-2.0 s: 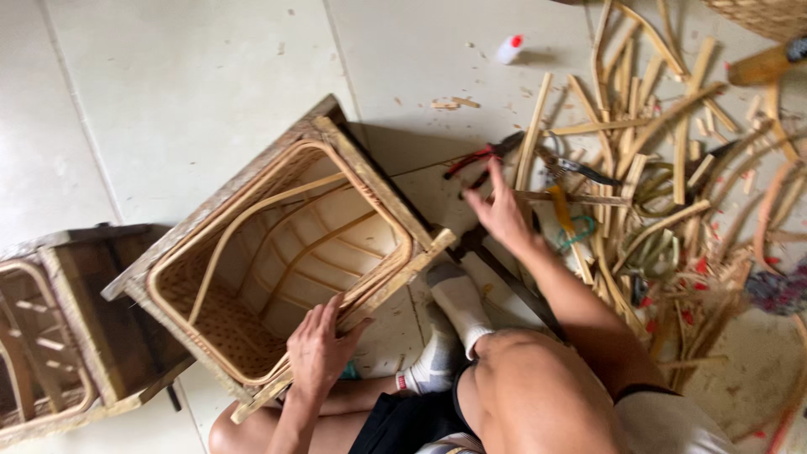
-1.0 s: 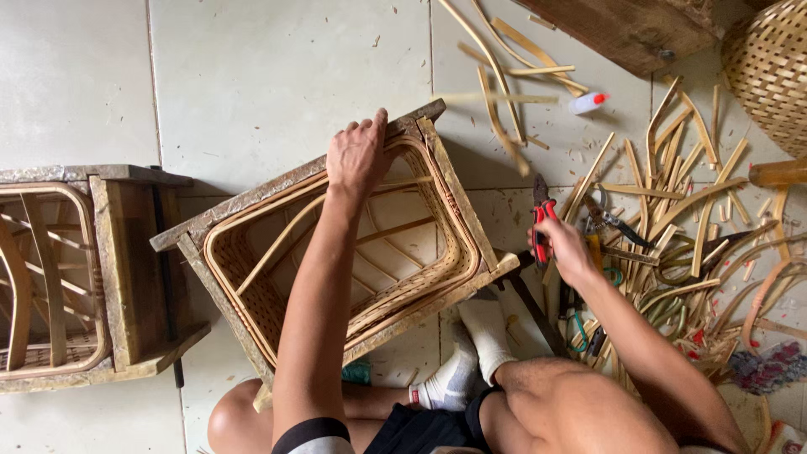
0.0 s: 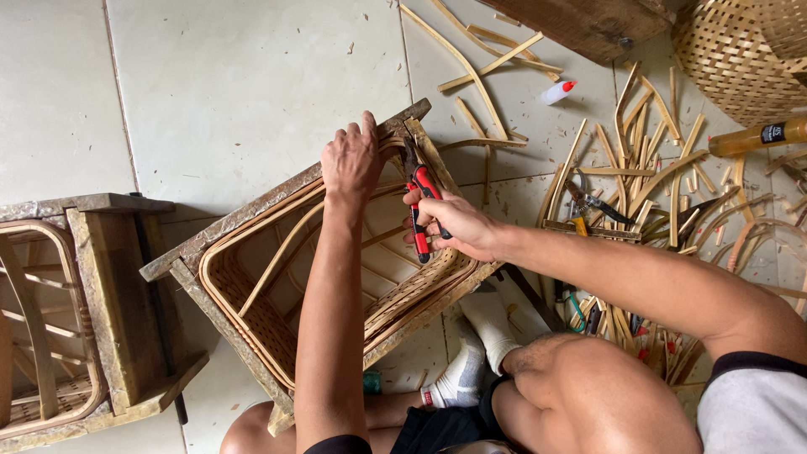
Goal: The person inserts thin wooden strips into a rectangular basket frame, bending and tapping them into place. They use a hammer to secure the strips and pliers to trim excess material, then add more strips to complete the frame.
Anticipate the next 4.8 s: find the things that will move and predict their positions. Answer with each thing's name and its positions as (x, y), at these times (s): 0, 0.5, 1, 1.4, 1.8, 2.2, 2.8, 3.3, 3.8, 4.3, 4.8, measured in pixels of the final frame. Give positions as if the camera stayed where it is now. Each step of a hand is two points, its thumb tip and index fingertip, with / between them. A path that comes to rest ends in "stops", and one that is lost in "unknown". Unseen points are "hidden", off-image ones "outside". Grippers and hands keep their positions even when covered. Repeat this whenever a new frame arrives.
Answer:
red-handled pliers: (422, 197) (426, 188) (421, 205) (241, 249) (221, 264) (315, 253) (542, 261) (545, 260) (565, 250) (690, 227) (488, 306)
woven basket in wooden frame: (325, 259) (332, 259) (337, 250) (338, 239) (342, 242) (339, 238) (347, 257) (356, 255) stops
left hand: (375, 144)/(363, 111) (383, 144)/(366, 126) (228, 213)/(187, 195) (269, 297)/(182, 289) (268, 296)/(187, 294) (265, 319)/(230, 313) (311, 307)/(258, 300) (423, 327)/(412, 290) (453, 247)/(442, 243) (482, 226)/(463, 229) (482, 236)/(467, 241)
right hand: (424, 213)/(408, 201) (433, 208)/(421, 211) (433, 244)/(419, 234) (279, 277)/(309, 272) (255, 284)/(277, 271) (356, 277)/(365, 264) (549, 285)/(557, 270) (546, 285)/(554, 269) (571, 280)/(561, 290) (691, 270)/(659, 250) (491, 339)/(461, 317)

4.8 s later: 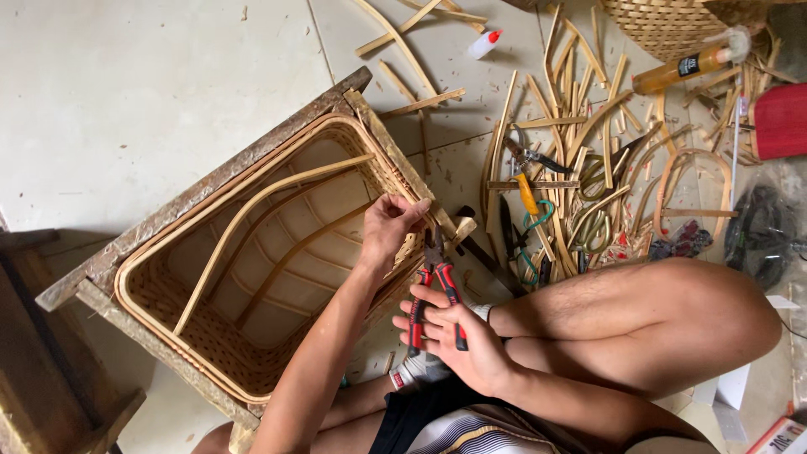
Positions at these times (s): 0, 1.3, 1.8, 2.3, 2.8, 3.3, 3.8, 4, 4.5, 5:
red-handled pliers: (435, 275) (374, 323) (475, 115) (449, 177) (458, 191) stops
woven basket in wooden frame: (265, 259) (283, 238) (285, 231) (270, 256) (279, 261) (281, 250) (272, 241) (274, 237) (270, 240) (277, 215)
long curved bamboo strip: (401, 44) (401, 44) (401, 44) (401, 44) (366, 13) (478, 14) (363, 157) (317, 183) (218, 238) (137, 283)
left hand: (423, 203)/(409, 210) (229, 369)/(197, 359) (205, 327)/(173, 327) (203, 362)/(171, 355) (208, 369)/(168, 366) (205, 363)/(173, 366) (191, 328)/(148, 338) (192, 330)/(146, 343) (197, 333)/(147, 347) (189, 320)/(126, 331)
right hand: (444, 307)/(412, 289) (443, 325)/(397, 304) (483, 162)/(461, 136) (448, 200)/(457, 191) (415, 79)/(418, 70) (505, 30)/(503, 3) (121, 169)/(62, 150) (89, 267)/(54, 272) (133, 310)/(108, 309) (183, 288)/(146, 293)

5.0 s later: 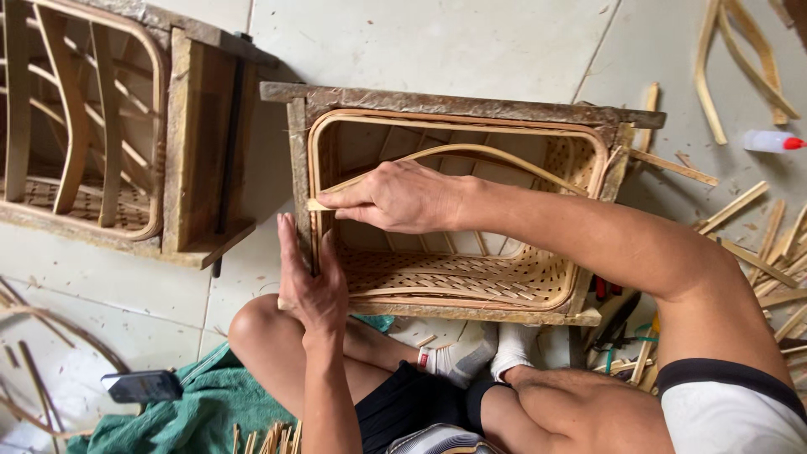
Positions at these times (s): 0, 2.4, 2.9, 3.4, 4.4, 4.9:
woven basket in wooden frame: (454, 212) (458, 238) stops
long curved bamboo strip: (322, 203) (451, 221) stops
wide bowed bamboo strip: (797, 301) (797, 301) (797, 301) outside (623, 257) (720, 217)
right hand: (343, 220)/(314, 200) (687, 219)/(690, 230) (772, 285)/(771, 274) (789, 303)/(781, 304) (702, 367)/(696, 368) (637, 380)/(644, 376)

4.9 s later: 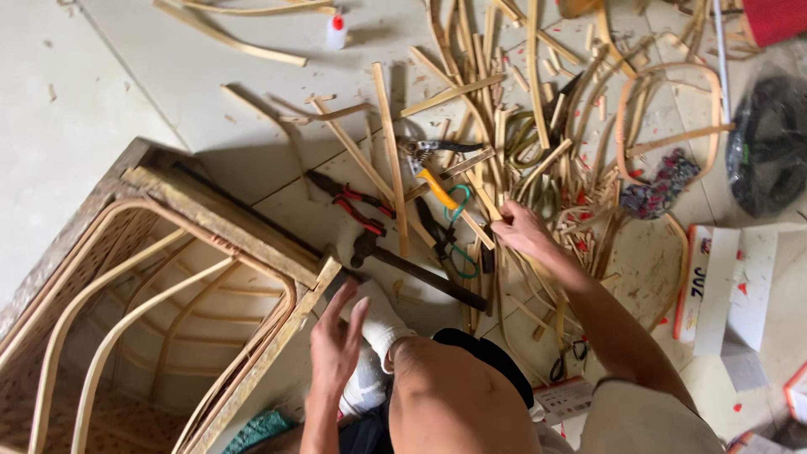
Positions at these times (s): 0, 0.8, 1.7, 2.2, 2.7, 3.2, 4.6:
woven basket in wooden frame: (151, 315) (163, 290) (171, 310) (140, 286) (149, 277) (166, 284) (184, 322)
bent bamboo strip: hidden (142, 150) (158, 410) (208, 375) (219, 362) (233, 308) (233, 308)
left hand: (363, 304)/(348, 281) (139, 421)/(94, 444) (143, 432)/outside (97, 429)/(36, 453) (105, 427)/(70, 418) (132, 420)/outside (159, 216)/(121, 219)
right hand: (493, 221)/(500, 211) (19, 252)/outside (63, 433)/(16, 445) (101, 399)/(74, 411) (99, 403)/(82, 411) (82, 356)/(44, 339) (329, 137)/(325, 123)

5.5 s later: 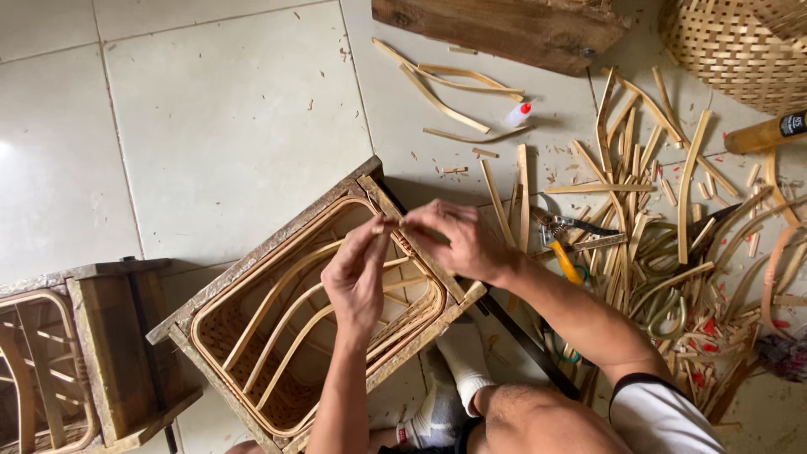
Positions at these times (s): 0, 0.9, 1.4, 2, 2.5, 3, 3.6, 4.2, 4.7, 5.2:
woven basket in wooden frame: (318, 309) (315, 305) (323, 309) (322, 314) (310, 320) (333, 301) (341, 292) (381, 216) (381, 216) (327, 298)
narrow bamboo strip: (385, 228) (409, 290) (407, 289) (406, 290) (407, 295) (388, 252) stops
darker curved bamboo strip: (477, 139) (477, 139) (477, 139) (477, 139) (477, 139) (477, 139) (421, 118) (453, 189) (474, 237) (391, 307)
left hand: (382, 239)/(379, 219) (420, 360)/(402, 330) (424, 364)/(403, 330) (322, 238)/(340, 202) (323, 237)/(338, 210) (318, 233)/(283, 231) (316, 223)/(271, 203) outside outside (403, 373)/(382, 331)
right hand: (401, 231)/(404, 225) (366, 217)/(359, 195) (363, 225)/(354, 206) (358, 234)/(349, 221) (345, 239)/(337, 220) (423, 141)/(429, 120) (424, 140)/(420, 128) unknown

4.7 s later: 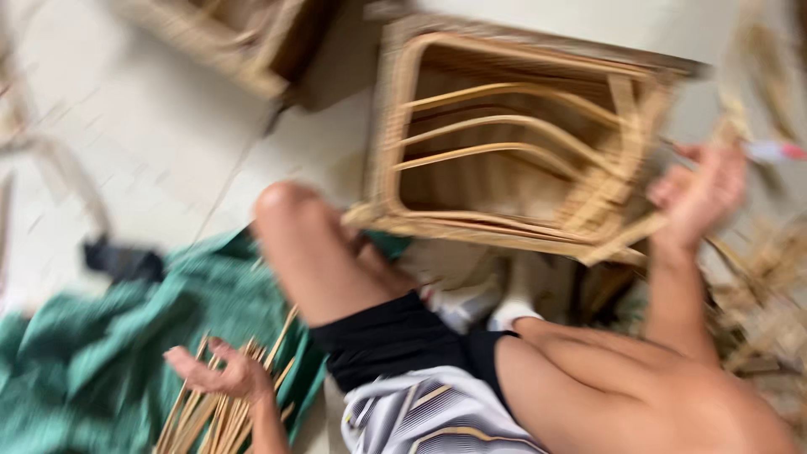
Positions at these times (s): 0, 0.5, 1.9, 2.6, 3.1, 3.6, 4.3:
woven basket in wooden frame: (523, 145) (425, 165) (489, 168) stops
darker curved bamboo strip: (630, 235) (565, 225) (543, 233) (609, 186) stops
pale curved bamboo strip: (775, 112) (775, 112) (775, 112) (775, 112) (779, 109) (775, 92) (540, 214)
left hand: (217, 336)/(178, 342) (488, 279)/(505, 235) (495, 168)/(521, 145) (491, 106)/(503, 57) (480, 97)/(489, 39) (430, 259)/(446, 211) (448, 271)/(463, 245)
right hand: (717, 149)/(726, 133) (582, 131)/(594, 102) (535, 147)/(540, 120) (623, 129)/(644, 107) (760, 138)/(760, 145) (686, 115)/(704, 80) (531, 127)/(535, 100)

